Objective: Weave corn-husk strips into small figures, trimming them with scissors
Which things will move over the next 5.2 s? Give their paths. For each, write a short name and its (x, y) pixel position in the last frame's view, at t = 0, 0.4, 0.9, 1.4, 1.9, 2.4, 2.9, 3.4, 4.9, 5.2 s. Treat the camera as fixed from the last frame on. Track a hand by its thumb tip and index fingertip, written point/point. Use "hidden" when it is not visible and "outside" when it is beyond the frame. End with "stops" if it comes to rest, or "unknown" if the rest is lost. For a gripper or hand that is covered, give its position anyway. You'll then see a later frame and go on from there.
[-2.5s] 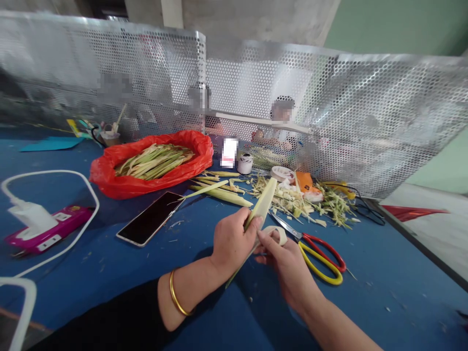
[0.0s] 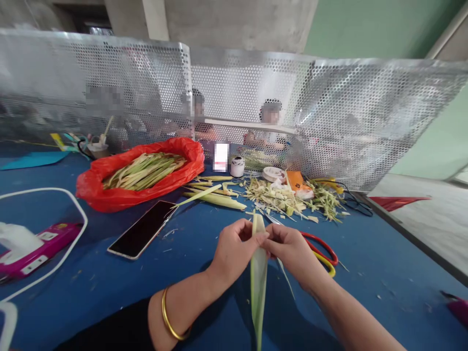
pale green corn husk: (258, 273) (266, 271) (260, 273) (258, 275) (257, 278) (247, 279) (244, 281) (245, 268) (246, 252) (244, 249)
left hand: (266, 233)/(260, 237) (262, 229)/(262, 231) (264, 231)/(265, 229) (264, 233)/(264, 229) (262, 236)/(264, 232) (259, 232)/(259, 237) (261, 234)/(260, 239) (254, 222)/(253, 228) (253, 221)/(249, 235) (252, 218)/(247, 232)
right hand: (256, 236)/(266, 244) (260, 231)/(263, 241) (262, 234)/(263, 240) (261, 228)/(263, 241) (261, 229)/(267, 242) (261, 229)/(269, 245) (264, 228)/(267, 242) (253, 238)/(259, 248) (259, 236)/(259, 242) (253, 239)/(255, 241)

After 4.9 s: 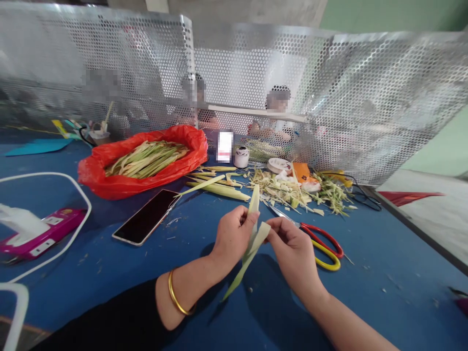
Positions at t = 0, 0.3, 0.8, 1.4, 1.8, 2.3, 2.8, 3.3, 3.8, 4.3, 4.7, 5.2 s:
pale green corn husk: (249, 242) (248, 239) (252, 222) (253, 210) (255, 209) (248, 205) (242, 201) (236, 199) (266, 232) (265, 259) (267, 258) (262, 262)
curled corn-husk strip: (260, 237) (259, 236) (269, 232) (269, 237) (270, 238) (266, 243) (268, 248) (313, 239) (289, 256) stops
left hand: (258, 211)/(253, 226) (256, 209)/(251, 222) (260, 212)/(254, 228) (260, 211)/(250, 224) (261, 213)/(253, 229) (254, 207)/(249, 221) (250, 205)/(245, 217) (244, 202)/(239, 215) (278, 231)/(265, 243) (274, 223)/(262, 229) (268, 221)/(262, 223) (271, 220)/(263, 226)
right hand: (264, 227)/(264, 233) (257, 229)/(260, 231) (260, 227)/(263, 233) (256, 234)/(258, 240) (258, 232)/(258, 236) (271, 233)/(268, 232) (284, 238)/(281, 237) (292, 221)/(294, 225) (278, 211)/(278, 216) (259, 231)/(265, 236) (263, 225)/(266, 230) (264, 227)/(265, 235)

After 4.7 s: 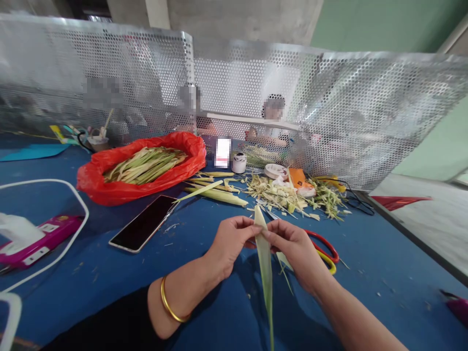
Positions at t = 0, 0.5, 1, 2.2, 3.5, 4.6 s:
pale green corn husk: (265, 263) (260, 267) (259, 267) (264, 272) (256, 277) (254, 251)
left hand: (265, 227)/(260, 229) (269, 225)/(261, 231) (271, 224)/(261, 232) (265, 224)/(261, 236) (265, 223)/(262, 240) (269, 228)/(265, 238)
right hand: (260, 230)/(263, 236) (261, 232)/(263, 240) (263, 232)/(261, 238) (260, 226)/(265, 239) (262, 227)/(266, 246) (265, 225)/(268, 233)

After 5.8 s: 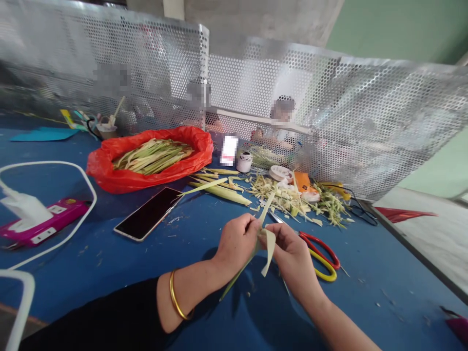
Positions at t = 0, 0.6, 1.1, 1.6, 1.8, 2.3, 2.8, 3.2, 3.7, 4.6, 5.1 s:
pale green corn husk: (257, 232) (258, 230) (261, 236) (257, 214) (254, 210) (244, 207) (271, 238) (254, 263) (225, 253) (227, 255) (229, 264)
long corn-husk strip: (270, 246) (273, 244) (271, 245) (278, 258) (281, 270) (347, 282) (291, 238) (270, 267) (277, 264) (247, 267) (247, 272)
left hand: (259, 221)/(258, 235) (258, 220)/(258, 232) (263, 223)/(261, 235) (255, 216)/(253, 227) (251, 213)/(249, 223) (247, 205)/(243, 216) (275, 235)/(267, 245) (255, 221)/(261, 233) (256, 231)/(255, 233) (256, 231)/(250, 244) (254, 224)/(259, 242)
right hand: (262, 235)/(265, 239) (269, 235)/(270, 238) (268, 235)/(268, 239) (280, 242)/(273, 243) (283, 253)/(277, 247) (347, 265)/(342, 264) (283, 219)/(280, 230) (253, 252)/(253, 259) (261, 244)/(262, 248) (254, 247)/(250, 254) (271, 232)/(270, 238)

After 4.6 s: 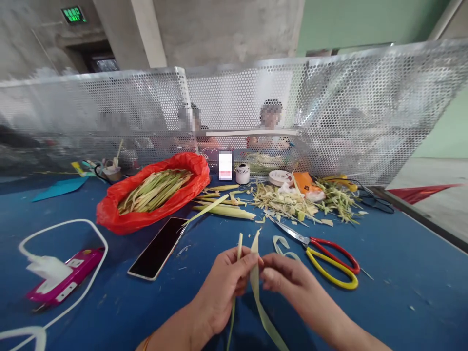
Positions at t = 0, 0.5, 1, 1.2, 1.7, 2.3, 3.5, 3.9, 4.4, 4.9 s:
pale green corn husk: (235, 285) (239, 293) (252, 304) (253, 301) (236, 305) (242, 304) (238, 302) (248, 314) (251, 313) (251, 300)
curled corn-husk strip: (292, 255) (292, 255) (292, 255) (292, 255) (292, 255) (295, 236) (281, 321) (260, 301) (261, 314) (262, 322)
long corn-husk strip: (257, 294) (257, 301) (247, 326) (244, 334) (242, 334) hidden hidden hidden hidden hidden
left hand: (260, 253)/(258, 267) (257, 246)/(266, 263) (272, 264)/(282, 285) (272, 268)/(286, 292) (240, 252)/(243, 254) (251, 254)/(258, 264) (255, 250)/(264, 266) (273, 266)/(283, 284) (275, 270)/(285, 291) (253, 247)/(258, 261)
right hand: (260, 273)/(259, 278) (274, 252)/(276, 257) (267, 263)/(272, 267) (267, 263)/(267, 256) (295, 242)/(295, 246) (294, 234)/(298, 242) (283, 291)/(288, 296) (274, 263)/(275, 270) (272, 263)/(270, 258) (258, 288)/(254, 280)

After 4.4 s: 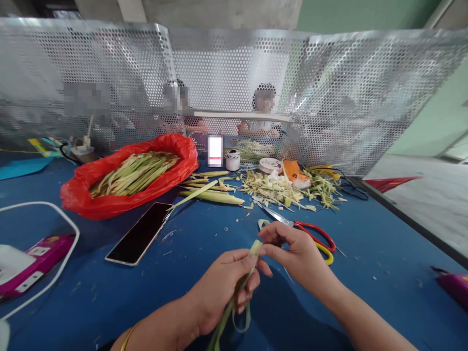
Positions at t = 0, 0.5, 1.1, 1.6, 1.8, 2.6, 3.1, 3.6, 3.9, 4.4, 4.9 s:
pale green corn husk: (235, 292) (235, 281) (216, 275) (224, 284) (224, 284) (230, 282) (225, 293) (226, 297) (226, 298) (223, 295) (228, 295)
thin corn-husk strip: (262, 224) (262, 224) (262, 224) (264, 231) (263, 230) (251, 283) (233, 292) (235, 291) (246, 299) (245, 304) (236, 308)
curled corn-husk strip: (245, 292) (245, 300) (227, 295) (232, 303) (232, 303) (242, 298) (236, 318) (238, 320) (232, 326) (227, 318) (241, 318)
left hand: (260, 252)/(268, 271) (240, 231)/(244, 244) (218, 218)/(221, 224) (233, 233)/(236, 239) (233, 233)/(237, 240) (234, 231)/(238, 239) (247, 241)/(250, 252) (255, 244)/(257, 258) (255, 245)/(258, 261) (249, 244)/(253, 257) (256, 249)/(257, 266)
right hand: (258, 245)/(256, 241) (243, 269)/(239, 262) (260, 250)/(261, 251) (268, 236)/(270, 237) (269, 235)/(269, 240) (248, 266)/(253, 266) (256, 246)/(255, 254) (255, 249)/(255, 254) (260, 245)/(254, 248) (262, 263)/(264, 276) (260, 251)/(255, 264)

